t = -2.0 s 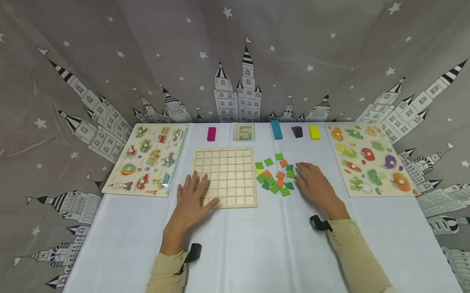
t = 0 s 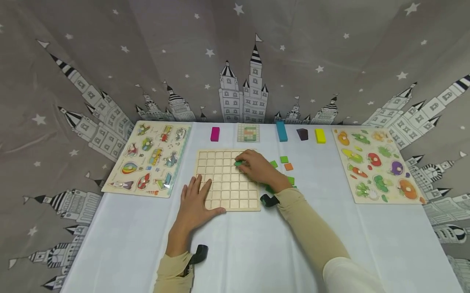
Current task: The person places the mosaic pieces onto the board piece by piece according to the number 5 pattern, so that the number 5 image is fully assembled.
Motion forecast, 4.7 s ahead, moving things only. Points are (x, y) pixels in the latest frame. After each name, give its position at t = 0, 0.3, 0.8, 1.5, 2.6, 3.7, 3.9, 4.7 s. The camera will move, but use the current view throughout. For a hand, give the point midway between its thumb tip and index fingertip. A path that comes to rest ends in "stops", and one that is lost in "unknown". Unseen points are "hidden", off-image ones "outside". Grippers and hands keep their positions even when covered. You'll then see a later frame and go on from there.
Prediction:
dark green rounded-corner mosaic tile: (239, 164) (222, 161) stops
orange square mosaic tile: (289, 167) (289, 167) (289, 167) (289, 167) (289, 167) (293, 170) (294, 170) (249, 170)
right hand: (228, 164) (212, 160) (208, 163) (208, 163) (283, 169) (283, 169) (283, 168) (238, 168)

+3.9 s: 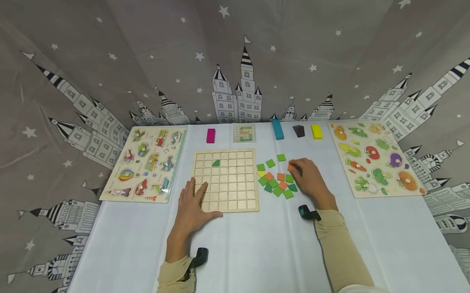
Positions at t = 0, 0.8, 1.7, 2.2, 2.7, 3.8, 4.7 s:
orange square mosaic tile: (291, 168) (246, 170) (214, 172) stops
right hand: (280, 166) (235, 169) (204, 171) (204, 173) (232, 172) (270, 173) (267, 170)

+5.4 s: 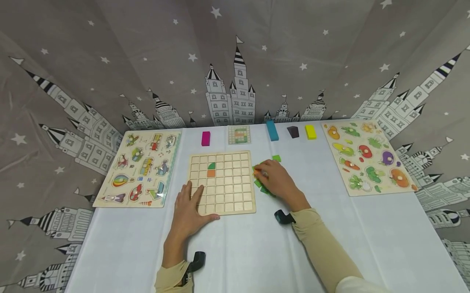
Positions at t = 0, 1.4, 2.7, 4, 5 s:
orange square mosaic tile: (257, 172) (211, 181) stops
orange square mosaic tile: (279, 186) (279, 186) (278, 178) (276, 171) (221, 178)
right hand: (245, 171) (201, 183) (270, 176) (265, 170) (210, 179)

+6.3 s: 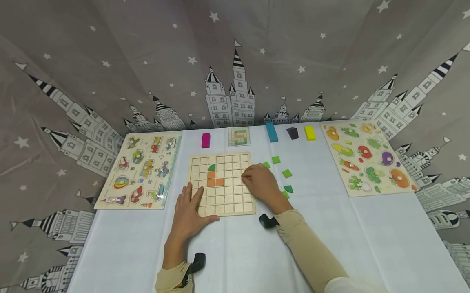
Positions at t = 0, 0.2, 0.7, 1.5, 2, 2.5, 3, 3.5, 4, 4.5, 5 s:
orange square mosaic tile: (270, 173) (272, 172) (276, 170) (277, 170) (260, 173) (230, 180) stops
right hand: (233, 177) (250, 175) (268, 169) (267, 170) (249, 172) (218, 180) (216, 181) (218, 182) (225, 182) (263, 172) (277, 174)

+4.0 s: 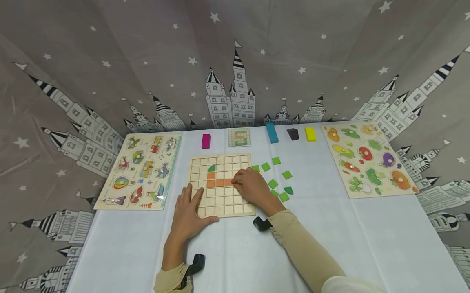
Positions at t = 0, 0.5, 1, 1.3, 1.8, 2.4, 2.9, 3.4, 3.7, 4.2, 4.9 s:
light green square mosaic tile: (287, 175) (287, 176) (288, 176) (288, 175) (287, 174) (260, 170) (224, 166) (219, 167) stops
right hand: (225, 183) (263, 173) (277, 175) (277, 174) (276, 173) (249, 169) (213, 166) (208, 166) (208, 167) (208, 167) (243, 159)

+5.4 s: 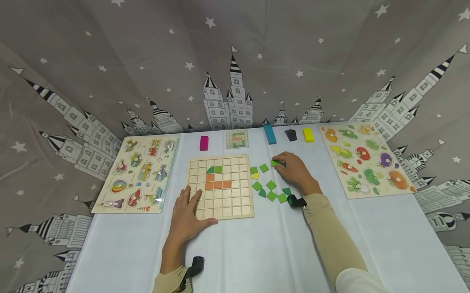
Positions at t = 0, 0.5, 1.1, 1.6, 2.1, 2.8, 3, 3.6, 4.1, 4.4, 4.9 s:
light green square mosaic tile: (275, 163) (276, 163) (255, 163) (227, 168) stops
right hand: (264, 163) (265, 163) (243, 162) (216, 167) (214, 168) (216, 168) (218, 168) (247, 163) (253, 169) stops

